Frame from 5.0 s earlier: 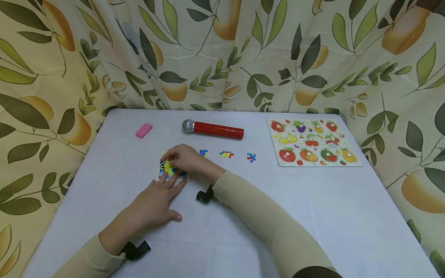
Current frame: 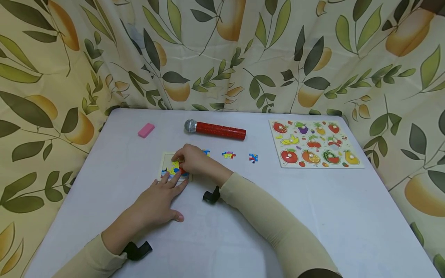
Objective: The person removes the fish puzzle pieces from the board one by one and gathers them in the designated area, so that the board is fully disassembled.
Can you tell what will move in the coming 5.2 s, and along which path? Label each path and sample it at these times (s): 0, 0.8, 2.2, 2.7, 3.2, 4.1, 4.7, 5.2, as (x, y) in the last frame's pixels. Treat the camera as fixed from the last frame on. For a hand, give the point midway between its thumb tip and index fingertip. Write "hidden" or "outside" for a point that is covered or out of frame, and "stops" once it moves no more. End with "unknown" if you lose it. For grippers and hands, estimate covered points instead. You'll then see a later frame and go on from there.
yellow fish-body puzzle piece with blue spots: (175, 167) (175, 166) (177, 160) (206, 155) (224, 160) (226, 168) stops
small thin wooden stick: hidden hidden (187, 151) (217, 147) (236, 151) (233, 153) (231, 154) (208, 155)
right hand: (184, 164) (185, 164) (185, 156) (212, 150) (232, 158) (234, 165) (234, 157) (208, 158)

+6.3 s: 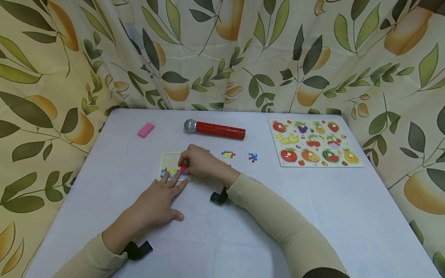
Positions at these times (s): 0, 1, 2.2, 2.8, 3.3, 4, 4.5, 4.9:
mostly red puzzle piece: (184, 166) (184, 166) (183, 163) (197, 158) (223, 155) (249, 168) (252, 172) (253, 172)
small thin wooden stick: hidden hidden hidden (208, 150) (235, 148) (261, 160) hidden hidden
right hand: (190, 170) (190, 169) (191, 160) (205, 155) (231, 154) (257, 165) (260, 169) (260, 168)

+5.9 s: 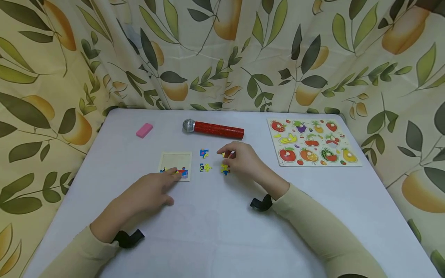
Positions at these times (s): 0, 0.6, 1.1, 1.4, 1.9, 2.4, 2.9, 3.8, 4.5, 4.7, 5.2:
blue and red corner puzzle piece: (184, 173) (184, 173) (184, 173) (182, 173) (181, 173) (181, 174) (182, 173) (181, 173) (182, 173) (183, 173) (217, 174)
small thin wooden stick: hidden hidden hidden hidden hidden hidden hidden hidden hidden (190, 164) (225, 163)
left hand: (186, 187) (181, 176) (183, 183) (184, 183) unknown
right hand: (228, 158) (192, 168) (191, 174) (191, 175) (191, 174) (192, 174) (192, 174) (191, 174) (190, 171) (191, 170) (223, 172)

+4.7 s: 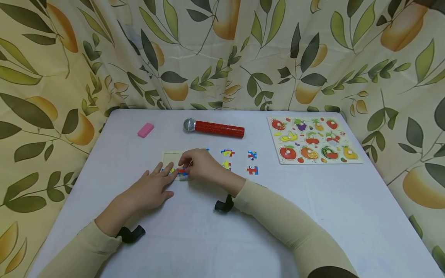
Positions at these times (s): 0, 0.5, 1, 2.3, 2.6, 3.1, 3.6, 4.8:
blue and red corner puzzle piece: (184, 172) (218, 173) (250, 182) (254, 188) stops
small thin wooden stick: (191, 163) (226, 161) (261, 170) hidden (241, 166) (195, 163) hidden hidden
right hand: (192, 169) (224, 170) (256, 177) (257, 179) (239, 172) (195, 169) (185, 172) (182, 171)

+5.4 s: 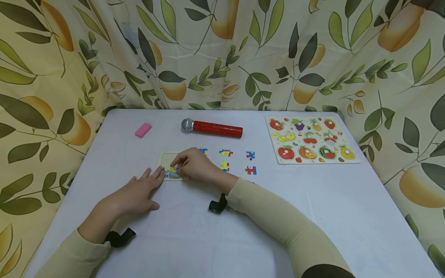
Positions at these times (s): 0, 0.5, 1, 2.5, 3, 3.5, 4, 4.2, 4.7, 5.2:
yellow and light blue edge puzzle piece: (174, 171) (189, 167) (214, 171) (224, 187) (225, 187) (225, 187) hidden hidden hidden hidden
small thin wooden stick: (185, 162) (202, 158) (227, 161) hidden (225, 165) (191, 164) hidden hidden hidden hidden
right hand: (183, 169) (198, 166) (223, 170) (232, 185) (222, 172) (189, 170) (173, 169) stops

